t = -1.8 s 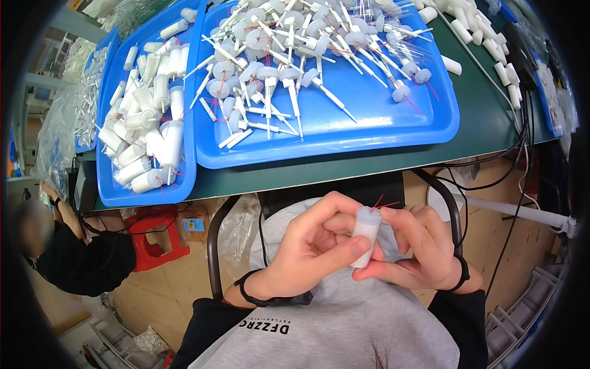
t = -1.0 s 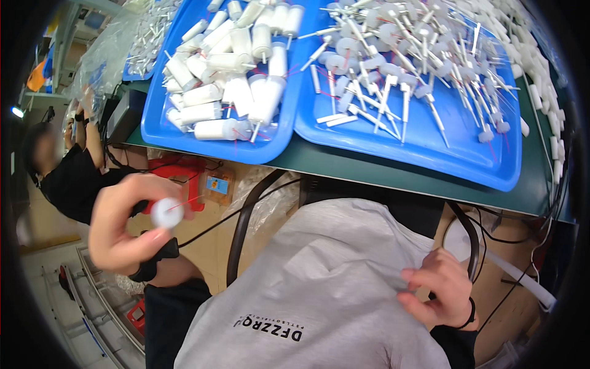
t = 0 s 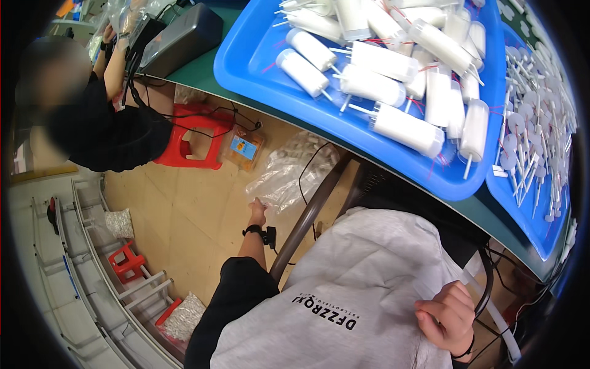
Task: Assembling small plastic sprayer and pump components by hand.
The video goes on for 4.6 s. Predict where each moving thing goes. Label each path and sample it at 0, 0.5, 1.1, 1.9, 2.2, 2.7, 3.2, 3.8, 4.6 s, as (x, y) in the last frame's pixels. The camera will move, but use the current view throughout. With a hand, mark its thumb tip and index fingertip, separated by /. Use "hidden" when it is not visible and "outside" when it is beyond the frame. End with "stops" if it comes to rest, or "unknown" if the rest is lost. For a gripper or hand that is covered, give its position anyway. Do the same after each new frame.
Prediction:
white cylindrical pump assembly with red thread: (282, 192) (279, 188) (286, 210) hidden hidden hidden hidden hidden hidden
clear plastic bag of white parts: (295, 171) (300, 167) (296, 175) (274, 172) (274, 168) (285, 184) stops
left hand: (256, 195)/(257, 200) (274, 185)/(285, 181) (283, 204)/(288, 203) (315, 145)/(316, 139) (341, 147)/(337, 134) (357, 215)/(360, 185) (485, 308)/(516, 284) (518, 273)/(536, 254) (199, 4)/(199, 14)

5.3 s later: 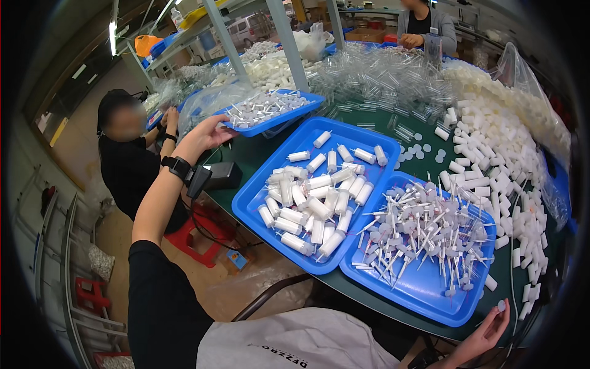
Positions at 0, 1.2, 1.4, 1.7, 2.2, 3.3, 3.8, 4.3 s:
white pump stem with translucent disc: (502, 306) (498, 302) (497, 301) (495, 300) (494, 299) (494, 300) (490, 293) hidden
small blue tray of pump stems: (267, 111) (160, 108) (155, 119) (162, 124) (164, 126) (168, 127) (165, 121) (164, 120)
left hand: (229, 119)/(232, 121) (140, 125)/(142, 124) (140, 132)/(141, 132) (145, 138)/(147, 137) (149, 140)/(151, 139) (152, 144)/(155, 143) (141, 140)/(143, 138) (143, 142)/(147, 138)
right hand: (497, 311)/(505, 302) (496, 301)/(501, 298) (495, 300)/(500, 297) (493, 300)/(499, 296) (492, 298)/(497, 295) (492, 297)/(497, 296) (489, 290)/(495, 289) (490, 301)/(495, 298)

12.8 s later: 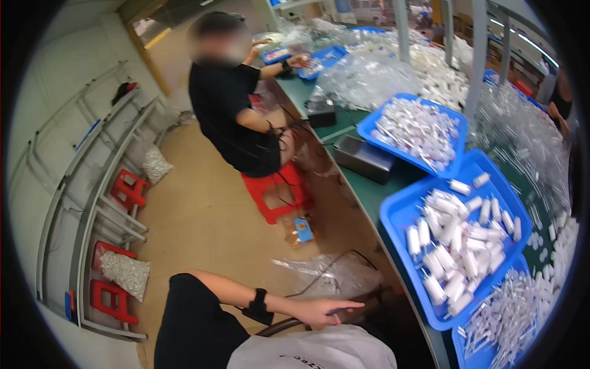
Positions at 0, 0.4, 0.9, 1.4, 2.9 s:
small blue tray of pump stems: (415, 132) (415, 132) (414, 132) (405, 119) (421, 119)
left hand: (334, 321)/(361, 305) (365, 169)/(369, 174) (362, 130)/(360, 137) (351, 96)/(351, 104) outside

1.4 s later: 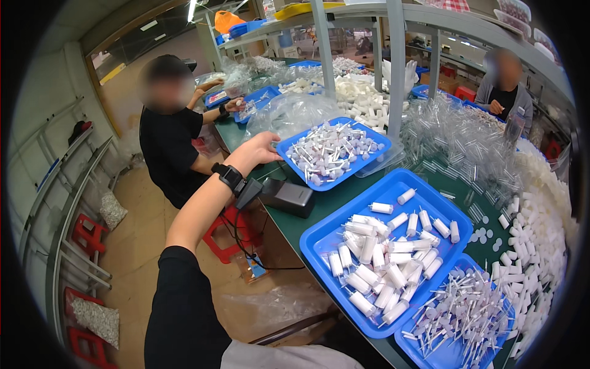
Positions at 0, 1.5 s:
left hand: (278, 137)/(281, 144) outside
right hand: outside outside/(406, 368)

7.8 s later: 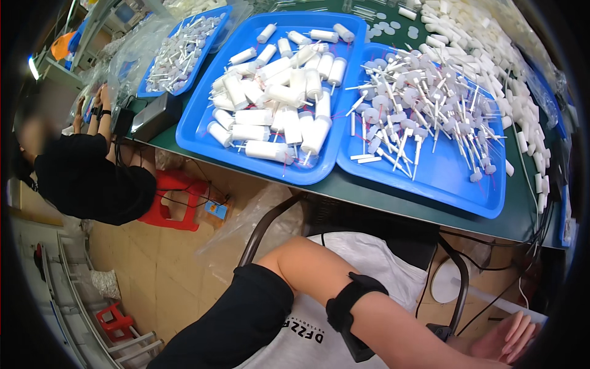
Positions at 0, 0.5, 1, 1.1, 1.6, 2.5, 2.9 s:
white pump stem with translucent disc: hidden hidden (528, 291) (505, 265) (471, 247) (526, 206) (532, 186)

